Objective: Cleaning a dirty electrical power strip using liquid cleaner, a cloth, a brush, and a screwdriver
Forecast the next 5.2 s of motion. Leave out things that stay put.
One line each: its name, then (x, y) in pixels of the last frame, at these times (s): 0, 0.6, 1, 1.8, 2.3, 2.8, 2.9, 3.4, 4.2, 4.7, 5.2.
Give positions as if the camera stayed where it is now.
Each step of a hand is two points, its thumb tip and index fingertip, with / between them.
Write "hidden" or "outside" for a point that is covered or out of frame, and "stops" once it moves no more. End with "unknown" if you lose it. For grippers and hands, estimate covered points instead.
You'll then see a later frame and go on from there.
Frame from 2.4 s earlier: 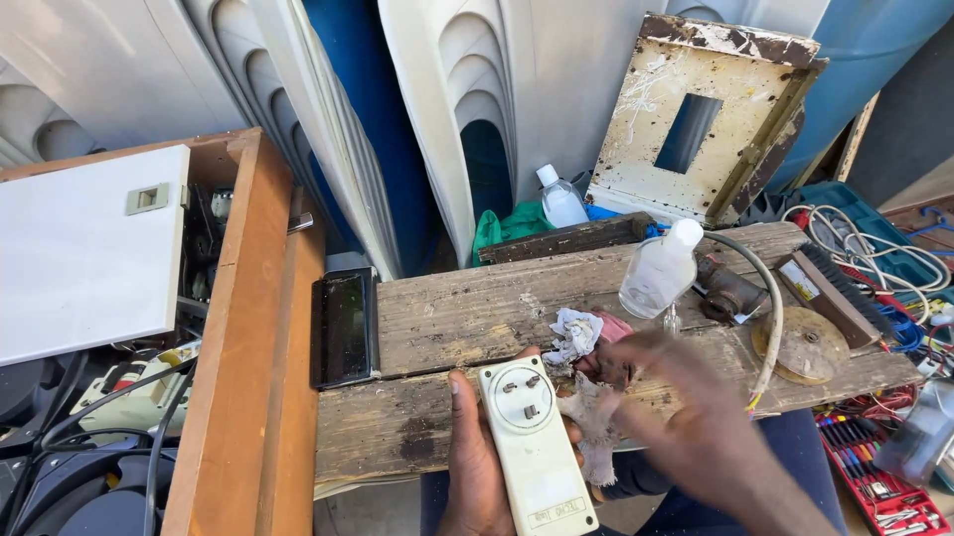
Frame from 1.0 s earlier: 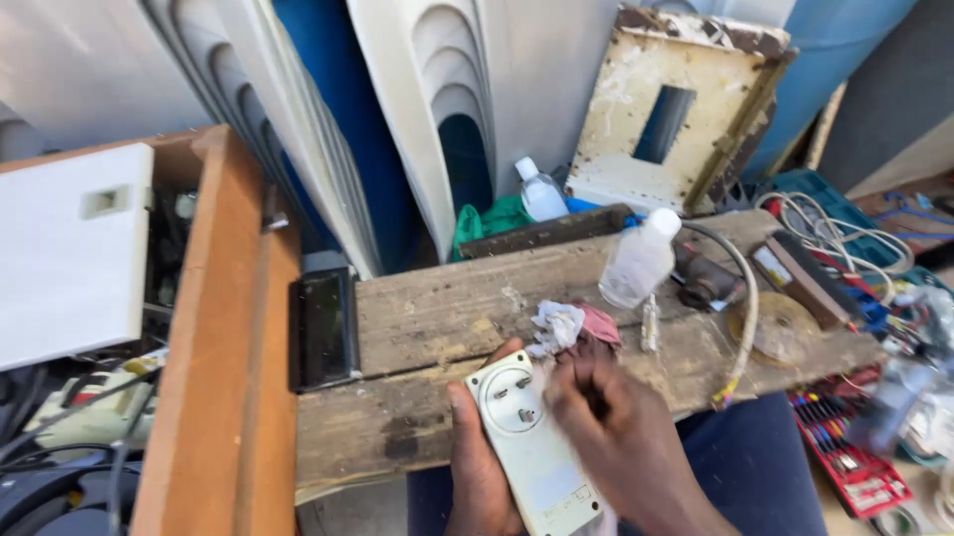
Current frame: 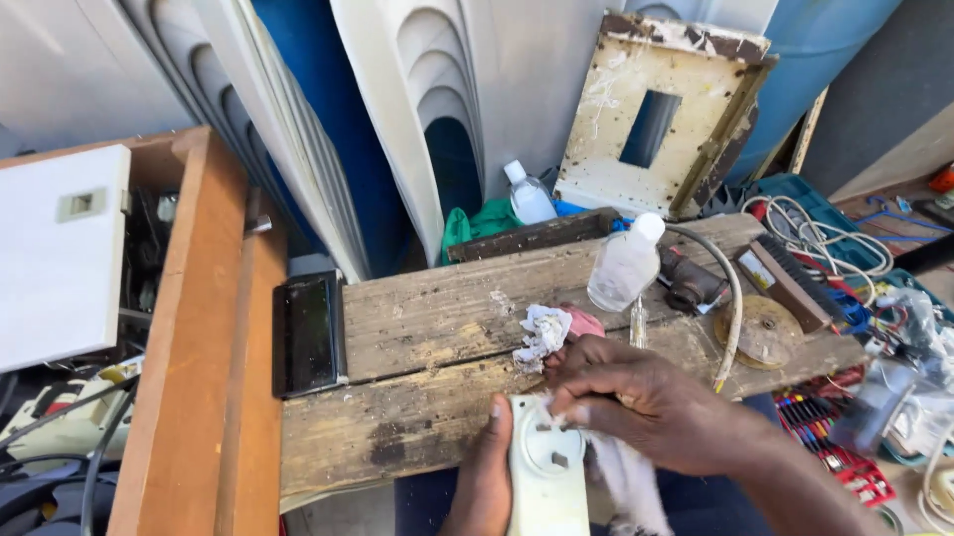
cream plug-in power adapter: (547, 469) (546, 486) (529, 476) (520, 447) (535, 453) (547, 471) (543, 465) (522, 442) (482, 411) (468, 397) (483, 394)
frayed pale cloth: (626, 476) (638, 503) (612, 495) (581, 497) (584, 454) (567, 417) (568, 415) (543, 395) (526, 473) (509, 487) (541, 486)
left hand: (500, 401)/(567, 411) (506, 401)/(550, 430) (486, 407)/(534, 381) (461, 400)/(512, 355) (473, 387)/(530, 362) (485, 399)/(546, 374) (485, 393)/(538, 370) (469, 393)/(495, 354) (464, 418)/(465, 364) (450, 407)/(443, 356) (469, 405)/(464, 354)
right hand: (568, 412)/(551, 422) (559, 420)/(557, 423) (560, 413)/(573, 408) (564, 427)/(544, 418) (567, 469)/(546, 411) (585, 445)/(553, 427) (579, 451)/(548, 422) (549, 440)/(541, 402) (523, 441)/(516, 425) (503, 456)/(490, 433) (523, 412)/(507, 390)

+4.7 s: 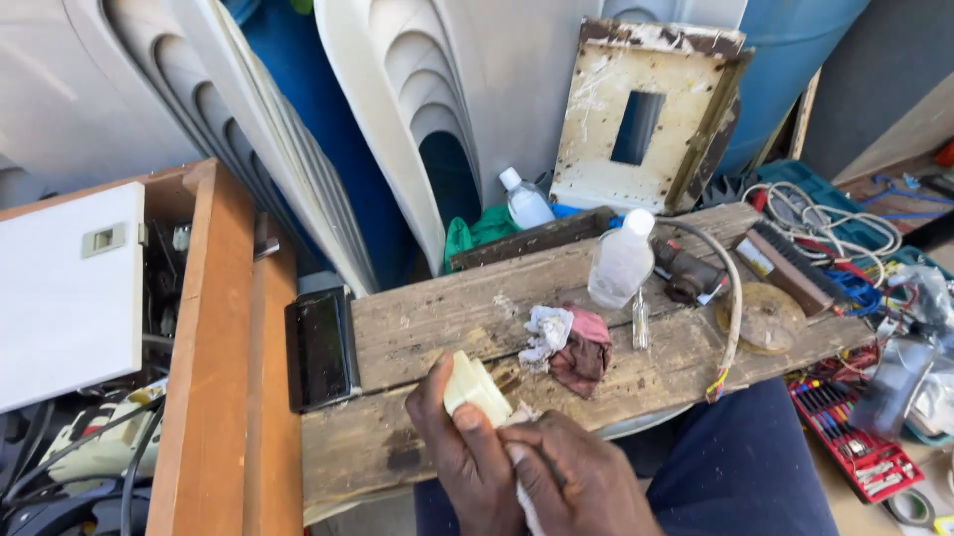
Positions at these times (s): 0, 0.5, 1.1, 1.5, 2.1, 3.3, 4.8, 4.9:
cream plug-in power adapter: (477, 399) (491, 395) (495, 397) (482, 394) (489, 395) (513, 419) (503, 400) (520, 406)
frayed pale cloth: (522, 484) (554, 483) (549, 486) (534, 482) hidden (553, 491) (528, 488) (532, 496)
left hand: (460, 409)/(452, 361) (478, 406)/(471, 358) (494, 424)/(482, 370) (490, 423)/(481, 372) (456, 403)/(465, 364) (521, 452)/(496, 385) (468, 393)/(472, 352) (479, 399)/(488, 359)
right hand: (515, 454)/(501, 434) (531, 411)/(516, 391) (517, 373)/(520, 378) (513, 391)/(510, 390) (507, 438)/(492, 400) (533, 380)/(533, 403) (530, 435)/(524, 419) (542, 448)/(536, 434)

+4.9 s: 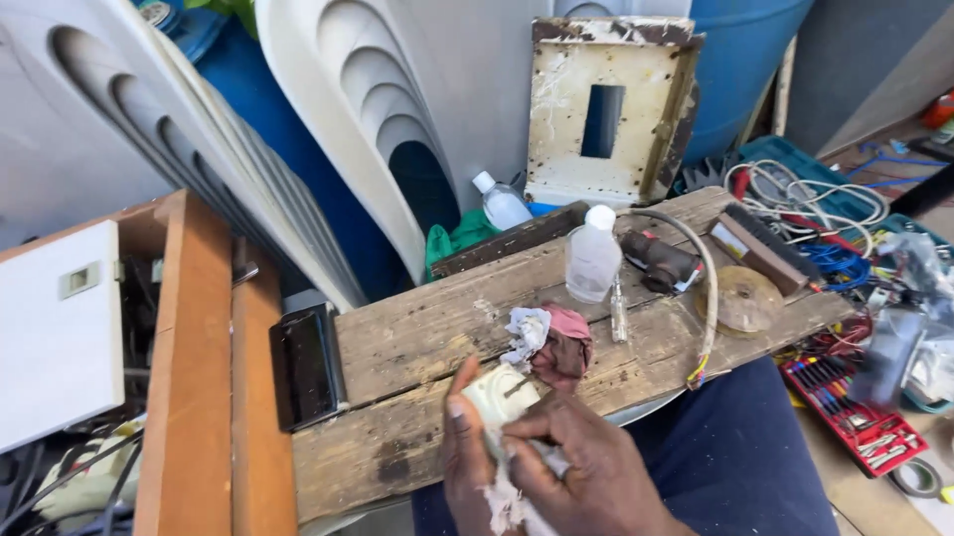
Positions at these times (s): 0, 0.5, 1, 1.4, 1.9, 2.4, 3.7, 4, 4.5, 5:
cream plug-in power adapter: (501, 409) (510, 450) (540, 465) (528, 449) (508, 466) (507, 447) (523, 439) stops
frayed pale cloth: (510, 499) (556, 487) (586, 495) (565, 418) (558, 445) (560, 432) (576, 428) stops
clear-handled screwdriver: (619, 316) (619, 316) (619, 316) (619, 316) (619, 316) (640, 300) (610, 391) (665, 370) (630, 371) (638, 375)
left hand: (458, 406)/(468, 365) (447, 395)/(491, 361) (489, 413)/(522, 377) (466, 399)/(507, 364) (461, 415)/(487, 377) (459, 397)/(488, 368) (486, 387)/(498, 362) (486, 388)/(499, 363) (491, 387)/(500, 364) (495, 394)/(492, 364)
right hand: (518, 451)/(512, 437) (552, 438)/(549, 422) (563, 391)/(549, 390) (563, 390)/(553, 376) (600, 348)/(602, 344) (637, 309)/(653, 299) (583, 410)/(582, 386) (630, 359)/(610, 361) (586, 365)/(588, 389) (595, 368)/(593, 399)

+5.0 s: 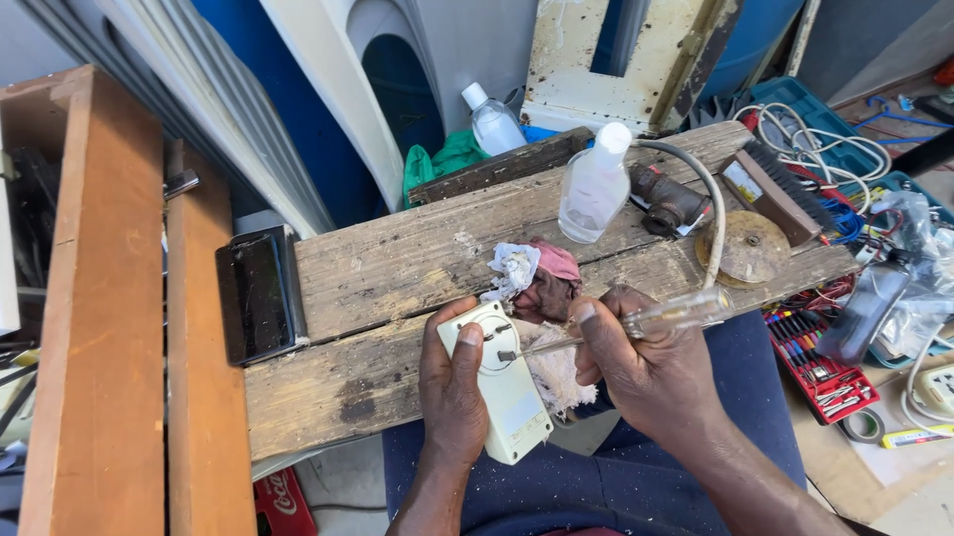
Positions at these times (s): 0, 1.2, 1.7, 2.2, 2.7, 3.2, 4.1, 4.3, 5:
cream plug-in power adapter: (502, 384) (498, 384) (499, 388) (494, 378) (500, 387) (497, 384) (493, 396) stops
frayed pale cloth: (555, 372) (539, 355) (541, 359) (534, 338) (538, 368) (535, 360) (550, 393) (546, 391) (540, 401)
clear-handled screwdriver: (634, 323) (615, 326) (617, 344) (626, 364) (618, 350) (613, 390) (576, 249) (582, 251) (626, 222)
left hand: (469, 336)/(467, 303) (460, 331)/(468, 305) (458, 332)/(467, 303) (453, 338)/(458, 308) (461, 337)/(466, 305) (459, 337)/(462, 309) (450, 323)/(497, 315) stops
right hand: (586, 312)/(578, 347) (554, 331)/(531, 383) (553, 345)/(561, 352) (551, 361)/(560, 365) (550, 355)/(560, 341) (550, 370)/(548, 348) (524, 298)/(510, 304) (531, 300)/(513, 308) (585, 254)/(567, 313)

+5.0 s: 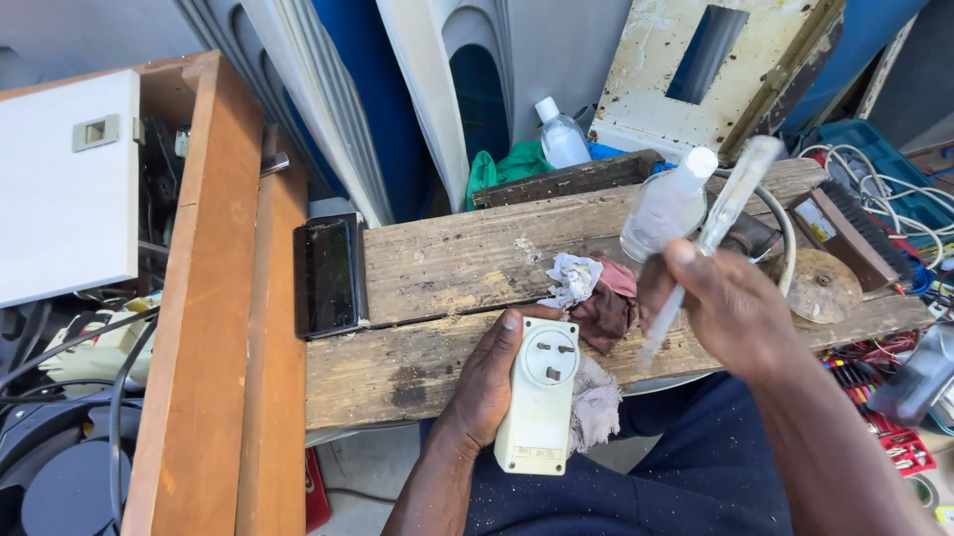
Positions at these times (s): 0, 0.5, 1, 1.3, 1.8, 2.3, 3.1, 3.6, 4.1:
cream plug-in power adapter: (540, 396) (538, 393) (534, 382) (534, 379) (542, 391) (536, 383) (538, 369) (530, 430) (494, 411)
frayed pale cloth: (593, 405) (609, 380) (552, 390) (558, 383) (648, 374) (554, 338) (580, 433) (587, 383) (551, 351)
clear-handled screwdriver: (711, 238) (687, 303) (577, 402) (612, 319) (742, 311) (577, 366) (573, 473) (670, 320) (605, 260)
left hand: (514, 316)/(560, 321) (505, 310)/(556, 311) (492, 318)/(535, 310) (497, 311)/(541, 307) (494, 316)/(541, 311) (493, 311)/(538, 306) (479, 323)/(515, 301) (516, 353)/(548, 343) (458, 346)/(512, 322)
right hand: (663, 265)/(634, 321) (616, 353)/(608, 310) (570, 390)/(569, 370) (563, 356)/(565, 350) (680, 345)/(671, 346) (558, 379)/(552, 345) (585, 449)/(579, 437) (613, 343)/(594, 357) (602, 294)/(614, 293)

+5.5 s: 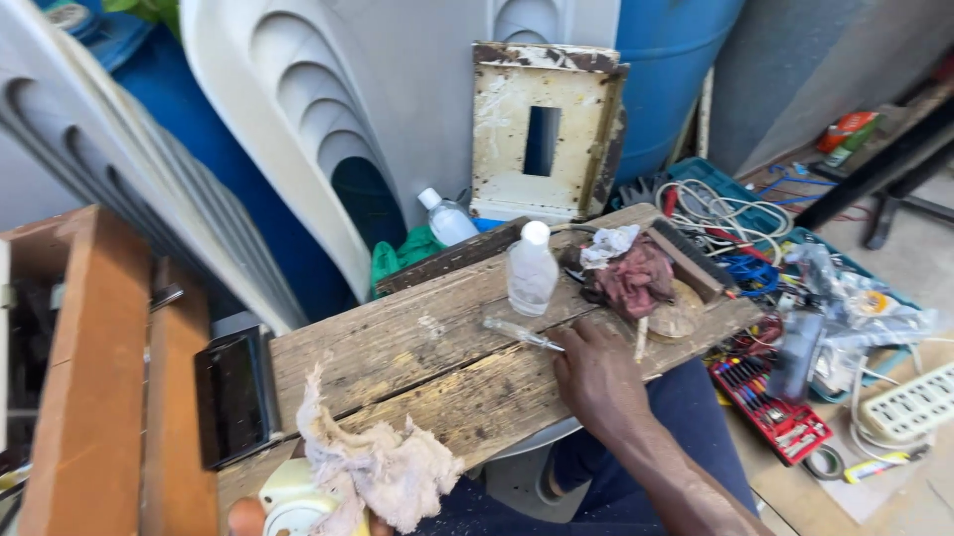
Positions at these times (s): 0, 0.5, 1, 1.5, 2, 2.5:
frayed pale cloth: hidden hidden (217, 483) (76, 485) (89, 483) (16, 520)
clear-handled screwdriver: (534, 338) (535, 362) stops
wooden scrub brush: (692, 261) (678, 257) (522, 358) (472, 365) (428, 312) (375, 347)
right hand: (561, 354)/(553, 336) (684, 268)/(702, 252) (567, 355)/(536, 334) (501, 379)/(484, 350) (440, 338)/(431, 285) (384, 369)/(385, 345)

